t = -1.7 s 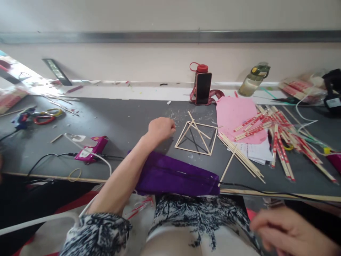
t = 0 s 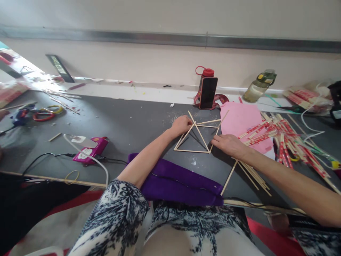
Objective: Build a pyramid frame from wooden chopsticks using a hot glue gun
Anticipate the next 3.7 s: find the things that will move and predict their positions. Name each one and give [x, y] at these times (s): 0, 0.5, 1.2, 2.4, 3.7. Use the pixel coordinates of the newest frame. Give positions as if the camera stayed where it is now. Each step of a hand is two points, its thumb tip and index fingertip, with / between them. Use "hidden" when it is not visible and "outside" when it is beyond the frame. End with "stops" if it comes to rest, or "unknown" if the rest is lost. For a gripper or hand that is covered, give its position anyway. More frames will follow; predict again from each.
right hand: [218, 144]/[216, 145] [222, 141]/[219, 142] [217, 129]/[216, 131] [215, 125]/[215, 126] [211, 142]/[209, 142]

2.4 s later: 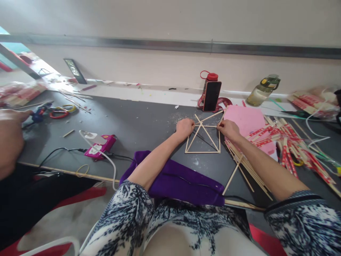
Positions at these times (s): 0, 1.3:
right hand: [218, 127]/[218, 128] [213, 143]/[212, 144]

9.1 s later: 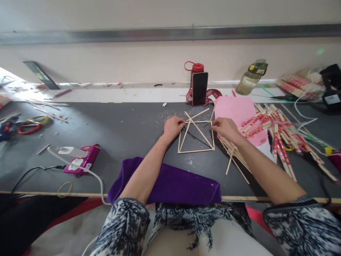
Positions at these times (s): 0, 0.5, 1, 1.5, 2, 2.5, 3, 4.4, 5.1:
left hand: [183, 124]/[184, 123] [183, 124]/[184, 123] [185, 124]/[185, 123] [189, 121]/[191, 121] [189, 121]/[191, 121] [196, 121]/[197, 118] [192, 118]/[196, 117] [197, 123]/[203, 121] [197, 117]/[199, 119]
right hand: [212, 127]/[213, 127] [208, 125]/[209, 126] [211, 123]/[212, 126] [199, 134]/[199, 135] [201, 133]/[201, 134] [203, 132]/[203, 133] [204, 132]/[204, 133] stops

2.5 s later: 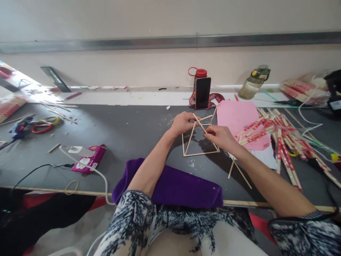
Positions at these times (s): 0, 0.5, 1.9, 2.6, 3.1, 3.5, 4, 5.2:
right hand: [206, 135]/[205, 136] [206, 134]/[206, 136] [207, 134]/[207, 136] [207, 135]/[207, 133] [189, 139]/[190, 141] [193, 142]/[195, 147] [201, 144]/[200, 145] [208, 136]/[208, 138]

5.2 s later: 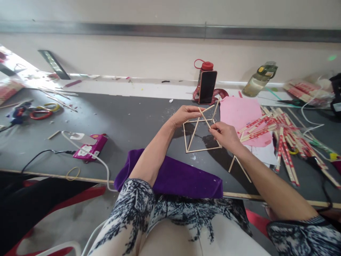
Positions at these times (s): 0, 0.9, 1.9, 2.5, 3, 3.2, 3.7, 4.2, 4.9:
chopstick pyramid frame: [202, 132] [201, 132] [196, 135] stops
right hand: [211, 130]/[210, 132] [220, 121]/[219, 116] [215, 119]/[214, 119] [214, 119]/[212, 119] [215, 120]/[213, 119] [216, 120]/[214, 117] [215, 117]/[214, 114] [204, 128]/[202, 129] [206, 128]/[206, 128]

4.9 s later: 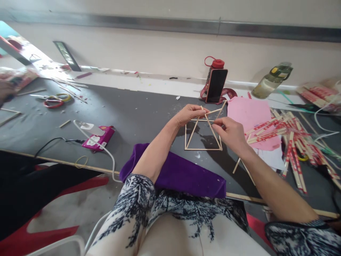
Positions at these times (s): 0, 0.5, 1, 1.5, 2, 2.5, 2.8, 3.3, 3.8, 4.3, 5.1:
left hand: [208, 113]/[210, 115] [206, 113]/[209, 113] [206, 116]/[209, 113] [206, 116]/[208, 115] [206, 117]/[208, 116] stops
right hand: [213, 127]/[212, 127] [193, 131]/[195, 134] [197, 135]/[198, 137] [196, 135]/[196, 138] [197, 136]/[195, 137] [228, 147]/[225, 147] [222, 149]/[219, 147] [223, 149]/[220, 148] [222, 149]/[220, 149] [222, 147]/[219, 145] [219, 148]/[219, 147]

